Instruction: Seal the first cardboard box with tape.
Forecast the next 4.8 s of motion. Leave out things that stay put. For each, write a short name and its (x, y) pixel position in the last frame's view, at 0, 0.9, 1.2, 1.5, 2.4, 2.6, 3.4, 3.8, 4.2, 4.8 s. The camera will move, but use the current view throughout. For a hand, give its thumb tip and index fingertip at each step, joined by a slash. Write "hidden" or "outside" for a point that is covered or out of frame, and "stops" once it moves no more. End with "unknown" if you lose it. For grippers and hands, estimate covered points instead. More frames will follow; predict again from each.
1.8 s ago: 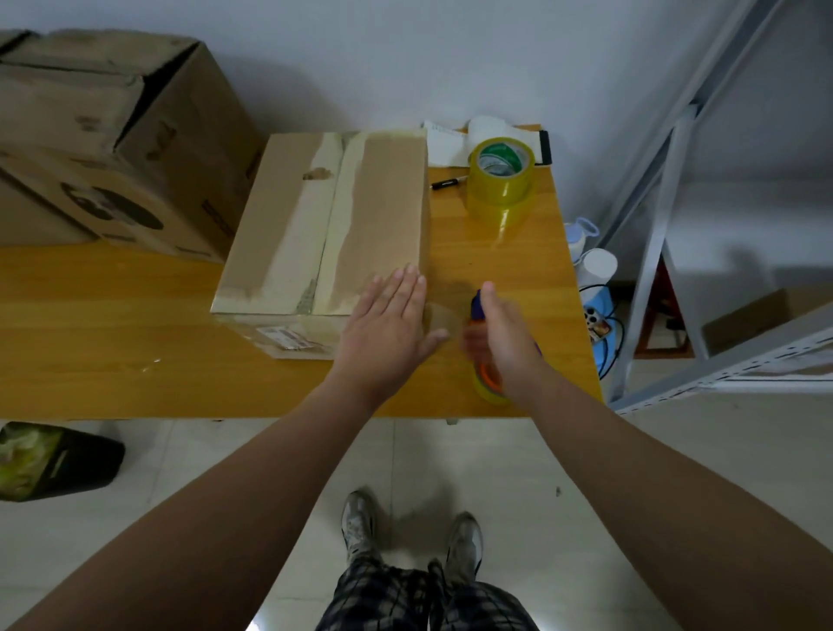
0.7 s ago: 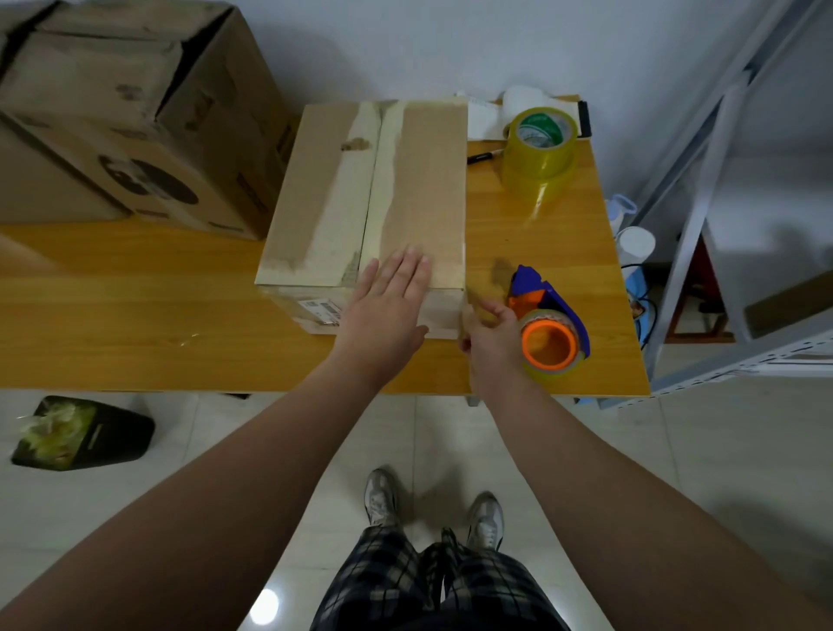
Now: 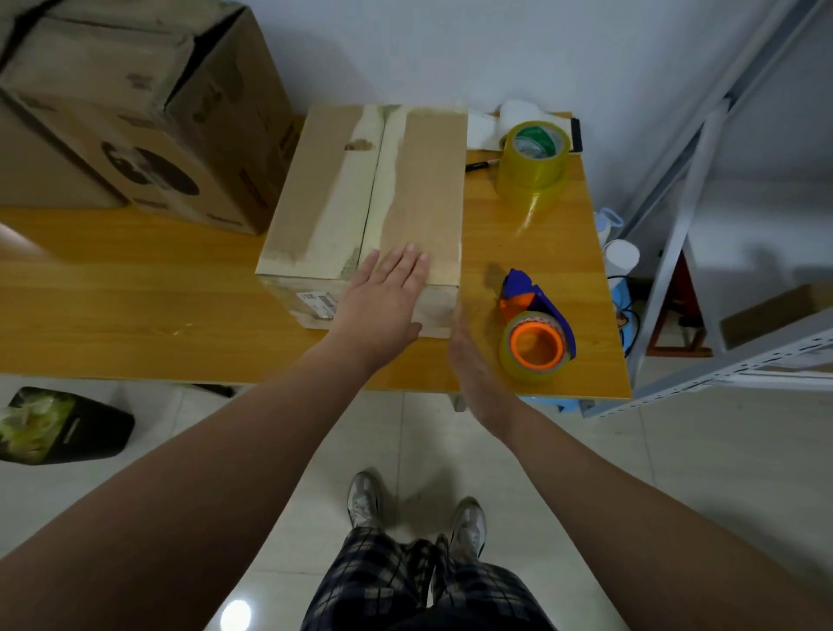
left hand: (426, 309)/(427, 239) (425, 310)/(427, 239) (421, 307)/(426, 237) (421, 311)/(422, 241) (242, 269)/(273, 246) (286, 245)/(311, 223) (298, 295)/(308, 243) (388, 256)/(408, 221) (394, 292)/(401, 237) (426, 288)/(422, 240)
right hand: (444, 328)/(450, 300) (443, 305)/(432, 232) (432, 289)/(429, 245) (443, 292)/(433, 262) (337, 297)/(382, 235) (295, 248)/(312, 207) (318, 287)/(338, 237) (423, 237)/(426, 235) (424, 299)/(438, 244) (452, 233)/(455, 225)

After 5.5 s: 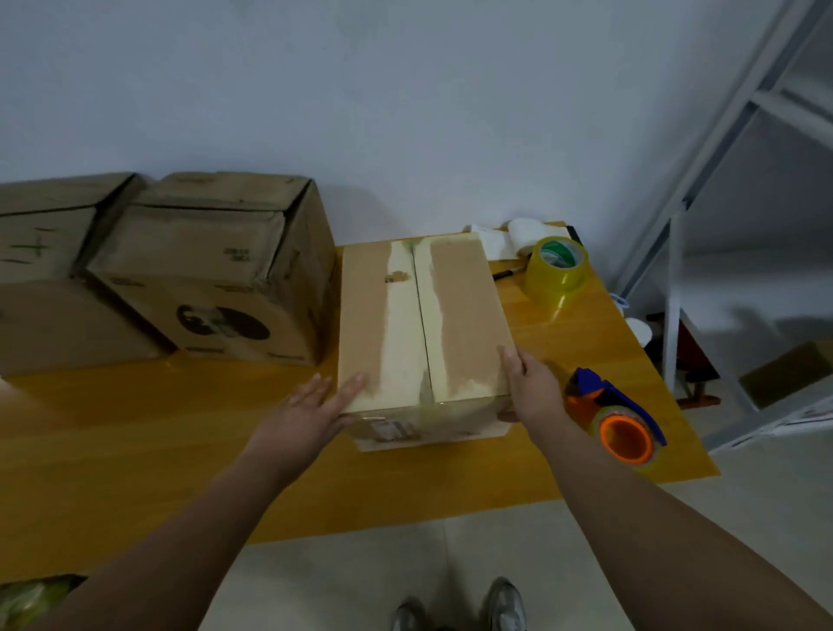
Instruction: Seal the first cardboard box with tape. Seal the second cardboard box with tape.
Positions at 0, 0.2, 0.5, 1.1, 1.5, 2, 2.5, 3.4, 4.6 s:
light cardboard box with pale torn strips: (423, 338) (421, 333) (427, 346) (419, 298) (417, 249) (418, 234) stops
brown cardboard box with black round logo: (224, 265) (224, 265) (224, 265) (224, 265) (224, 265) (231, 270) (250, 272) (246, 381) (343, 374)
left hand: (352, 413)/(360, 367) (376, 413)/(391, 364) (454, 441)/(462, 390) (408, 335)/(407, 293) (403, 275)/(388, 237) (259, 235)/(244, 222) (97, 254)/(87, 250) (74, 409)/(48, 429) (507, 442)/(496, 402)
right hand: (508, 342)/(508, 341) (502, 333)/(556, 355) (504, 372)/(532, 363) (493, 281)/(505, 257) (458, 256)/(456, 240) (300, 227)/(303, 209) (237, 250)/(288, 228) (249, 469)/(276, 355) (559, 407)/(555, 390)

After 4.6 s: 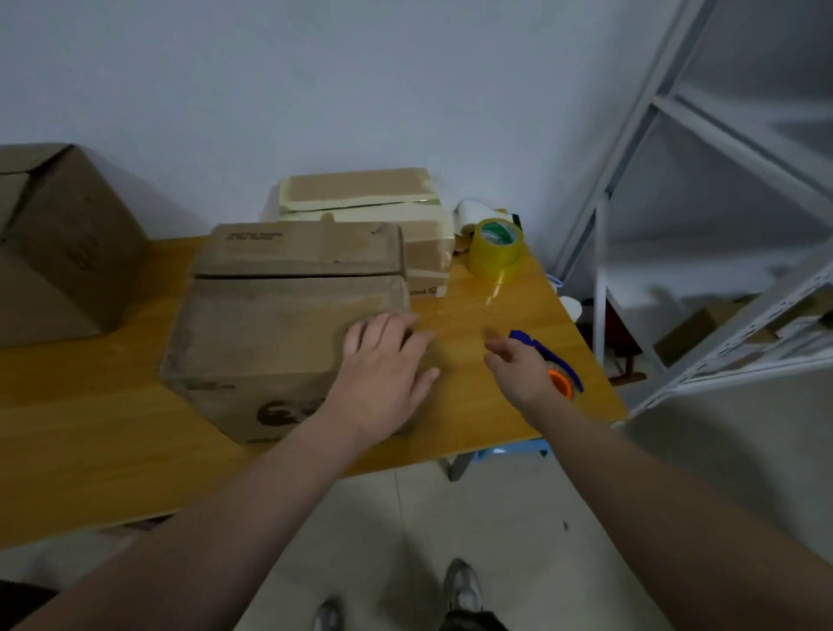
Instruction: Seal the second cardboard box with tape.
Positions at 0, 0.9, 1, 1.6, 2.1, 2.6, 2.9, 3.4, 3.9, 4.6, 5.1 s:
blue and orange tape dispenser: (549, 368) (520, 347) (508, 317) (347, 220) (228, 214) (239, 221) (262, 258) (264, 267) (262, 268) (257, 266) (291, 261)
left hand: (437, 368)/(430, 340) (498, 315)/(490, 295) (490, 279)/(480, 265) (275, 191)/(295, 223) (150, 202)/(168, 210) (115, 249)/(119, 256) (139, 254)/(139, 277) (177, 288)/(177, 306) (199, 286)/(205, 319) (198, 288)/(188, 307) (225, 312)/(195, 260)
right hand: (488, 351)/(487, 340) (535, 346)/(531, 324) (521, 323)/(509, 276) (371, 234)/(347, 177) (244, 231)/(224, 166) (254, 260)/(210, 155) (240, 263)/(226, 202) (235, 271)/(222, 214) (234, 271)/(225, 216) (226, 269)/(222, 220) (244, 235)/(252, 202)

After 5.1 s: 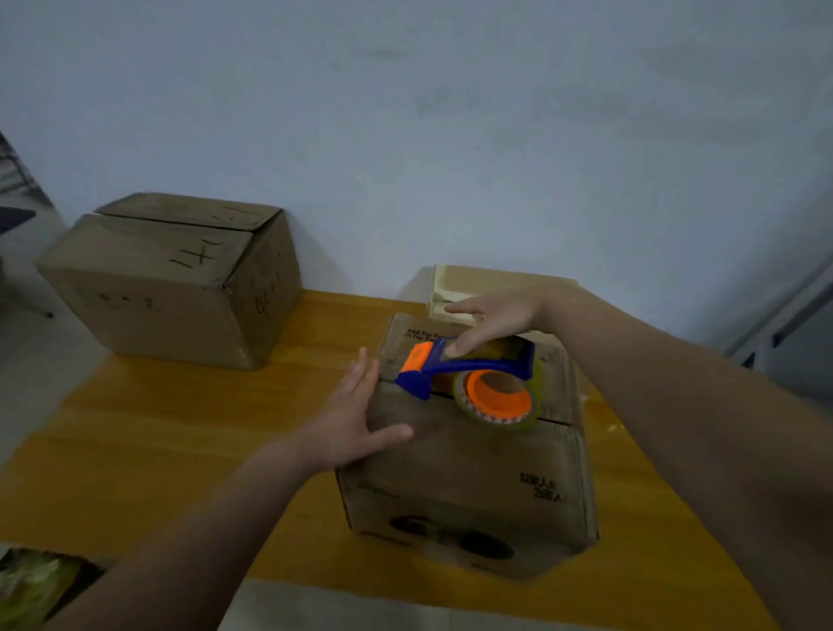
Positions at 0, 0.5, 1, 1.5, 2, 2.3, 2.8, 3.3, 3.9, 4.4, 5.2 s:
brown cardboard box with black round logo: (469, 445) (469, 445) (469, 445) (469, 445) (467, 445) (459, 441) (465, 441) (461, 440) (454, 431) stops
blue and orange tape dispenser: (472, 377) (473, 376) (471, 382) (463, 385) (587, 409) (601, 414) (605, 420) (600, 418) (600, 417) (604, 415) (677, 432)
left hand: (421, 430)/(382, 352) (421, 493)/(383, 360) (427, 499)/(390, 365) (425, 450)/(391, 367) (446, 439)/(401, 366) (521, 444)/(463, 375) (575, 483)/(509, 387) (564, 527)/(508, 385) (553, 472)/(502, 376) (563, 441)/(512, 370) (555, 448)/(512, 376)
right hand: (443, 348)/(442, 307) (445, 343)/(432, 317) (440, 352)/(419, 327) (439, 393)/(420, 357) (564, 412)/(534, 379) (567, 402)/(545, 379) (549, 384)/(542, 337) (517, 384)/(495, 329) (523, 383)/(502, 324) (569, 437)/(548, 345) (653, 438)/(628, 373)

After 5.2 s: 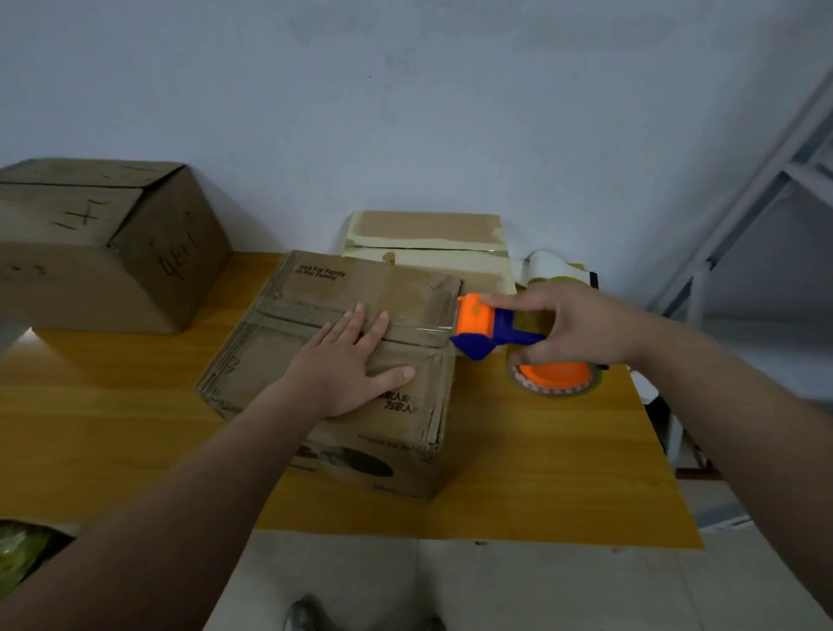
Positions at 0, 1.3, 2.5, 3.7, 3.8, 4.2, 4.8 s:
brown cardboard box with black round logo: (336, 371) (252, 364) (217, 346) (222, 339) (222, 340) (228, 338) (230, 338)
blue and orange tape dispenser: (523, 341) (429, 403) (396, 398) (412, 436) stops
left hand: (412, 370)/(388, 307) (375, 374)/(365, 308) (330, 349)/(345, 307) (316, 358)/(330, 306) (304, 360)/(309, 305) (302, 361)/(292, 305) (303, 335)/(294, 300)
right hand: (507, 351)/(479, 287) (417, 407)/(400, 345) (376, 388)/(385, 380) (360, 345)/(389, 322) (358, 349)/(389, 325) (334, 361)/(357, 345) (289, 397)/(323, 347)

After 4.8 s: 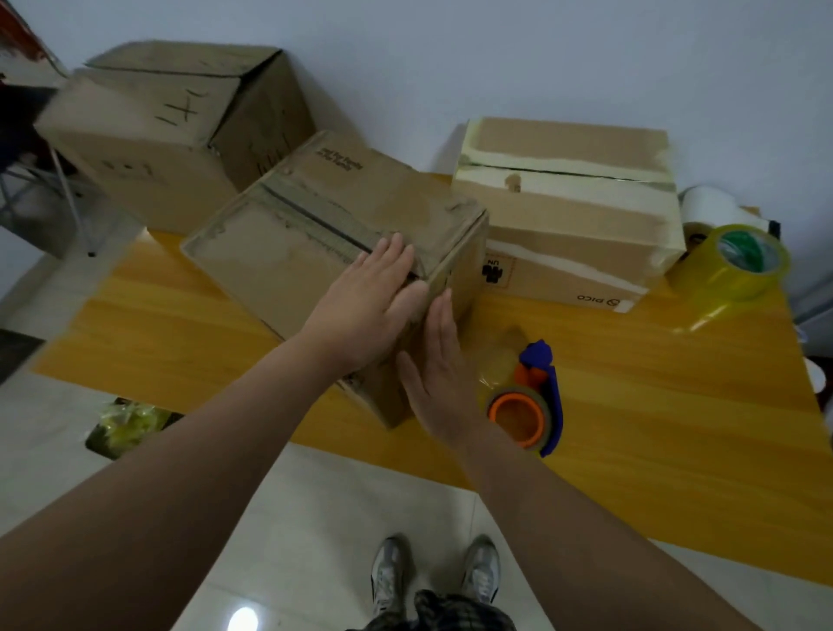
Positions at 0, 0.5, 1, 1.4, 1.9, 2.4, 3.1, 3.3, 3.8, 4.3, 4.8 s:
brown cardboard box with black round logo: (341, 271) (314, 299) (301, 284) (310, 280) (308, 274) (303, 276) (310, 265) stops
blue and orange tape dispenser: (526, 403) (526, 403) (526, 403) (526, 403) (526, 403) (526, 403) (516, 401) (517, 404) (495, 412) (462, 383) (419, 368)
left hand: (424, 276)/(412, 231) (359, 339)/(370, 276) (295, 275)/(313, 223) (257, 239)/(230, 192) (289, 243)/(289, 195) (294, 283)/(312, 237) (376, 405)/(405, 363) (383, 423)/(405, 388) (404, 354)/(411, 412) (400, 365)/(392, 380) (321, 333)/(317, 345)
right hand: (399, 345)/(439, 290) (426, 242)/(430, 204) (346, 251)/(381, 211) (357, 249)/(411, 234) (328, 246)/(426, 210) (336, 246)/(421, 208) (523, 416)/(553, 387) (521, 422)/(551, 406) (505, 430)/(528, 394) (464, 411)/(481, 357) (422, 398)/(437, 328)

